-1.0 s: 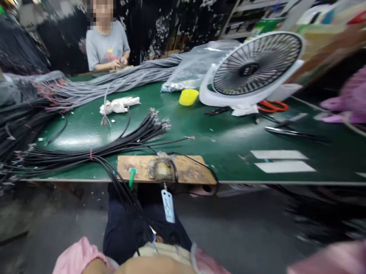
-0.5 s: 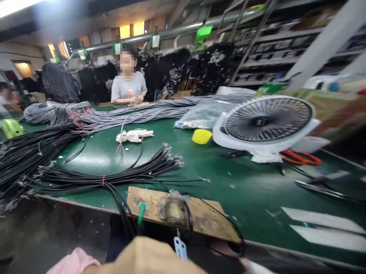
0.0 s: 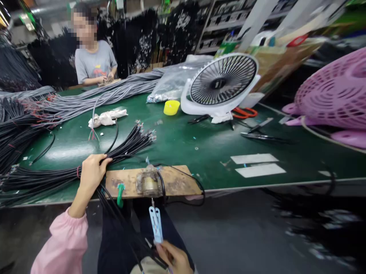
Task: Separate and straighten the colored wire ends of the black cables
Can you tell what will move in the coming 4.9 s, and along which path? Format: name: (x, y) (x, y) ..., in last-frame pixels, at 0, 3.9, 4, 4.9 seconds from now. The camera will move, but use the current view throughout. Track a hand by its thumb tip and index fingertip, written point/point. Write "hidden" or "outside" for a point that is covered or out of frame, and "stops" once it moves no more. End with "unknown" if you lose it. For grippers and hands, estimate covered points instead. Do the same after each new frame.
bundle of black cables: (101, 186) (97, 197) stops
left hand: (108, 158)/(107, 157) (154, 268)/outside (148, 255)/(152, 257) (144, 240)/(151, 245)

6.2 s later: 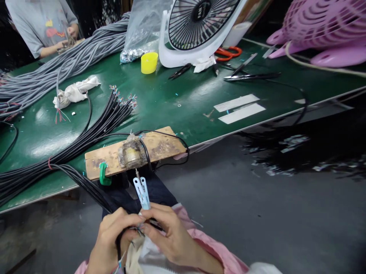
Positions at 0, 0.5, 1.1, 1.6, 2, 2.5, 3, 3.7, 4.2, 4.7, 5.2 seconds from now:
left hand: (137, 231)/(140, 222) (136, 240)/(135, 244) (148, 235)/(141, 234) (148, 233)/(138, 237) (140, 218)/(139, 231) (145, 208)/(144, 225) (145, 209)/(144, 221) (147, 222)/(146, 226) (148, 224)/(148, 223) (147, 219)/(149, 224) (142, 224)/(143, 223)
right hand: (141, 221)/(140, 228) (153, 218)/(148, 221) (156, 218)/(155, 225) (152, 228)/(151, 233) (136, 179)/(135, 192) (138, 177)/(134, 194) (149, 172)/(142, 191) (153, 215)/(149, 219) (158, 221)/(158, 224) (165, 227)/(161, 223) (154, 217)/(152, 225)

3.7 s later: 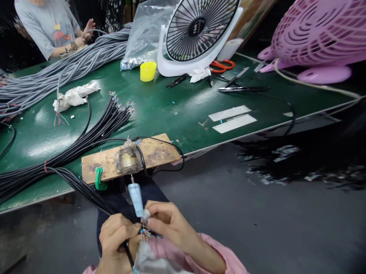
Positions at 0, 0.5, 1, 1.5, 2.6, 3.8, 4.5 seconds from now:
left hand: (141, 229)/(140, 233) (142, 231)/(141, 230) (141, 225)/(143, 231) (136, 231)/(137, 230) (129, 223)/(133, 225) (134, 229)/(135, 234) (136, 216)/(137, 228)
right hand: (146, 222)/(143, 226) (151, 228)/(151, 231) (157, 234)/(155, 230) (147, 224)/(146, 232) (144, 220)/(143, 233) (142, 230)/(144, 231) (137, 185)/(127, 200)

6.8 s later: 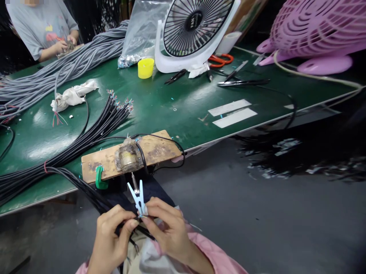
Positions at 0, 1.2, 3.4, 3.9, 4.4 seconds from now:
small yellow cup: (146, 68) (146, 68) (151, 84) (176, 104) (184, 117)
left hand: (134, 216)/(137, 221) (121, 237)/(127, 248) unknown
right hand: (142, 214)/(140, 219) (136, 230)/(134, 227) (152, 97)/(154, 91) (177, 114)/(181, 116) (202, 126)/(205, 129)

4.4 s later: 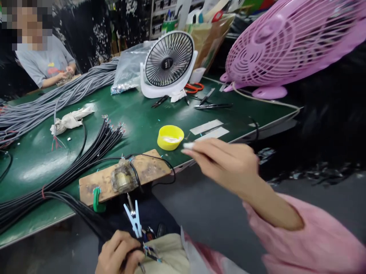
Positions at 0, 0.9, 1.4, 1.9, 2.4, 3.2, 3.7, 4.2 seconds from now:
bundle of black cables: (81, 209) (84, 210) (82, 209) (82, 209) (81, 208) (81, 211) (84, 215) (84, 219)
left hand: (140, 252)/(139, 247) (141, 250)/(136, 257) (132, 244)/(129, 254) (137, 237)/(133, 252) (137, 238)/(132, 251) (134, 244)/(138, 233) (157, 257)/(159, 254) (165, 271)/(172, 267)
right hand: (183, 151)/(186, 153) (146, 248)/(150, 253) (137, 202)/(124, 217) (137, 203)/(127, 216) (138, 198)/(134, 213) (146, 243)/(140, 251) (170, 262)/outside (171, 262)/outside

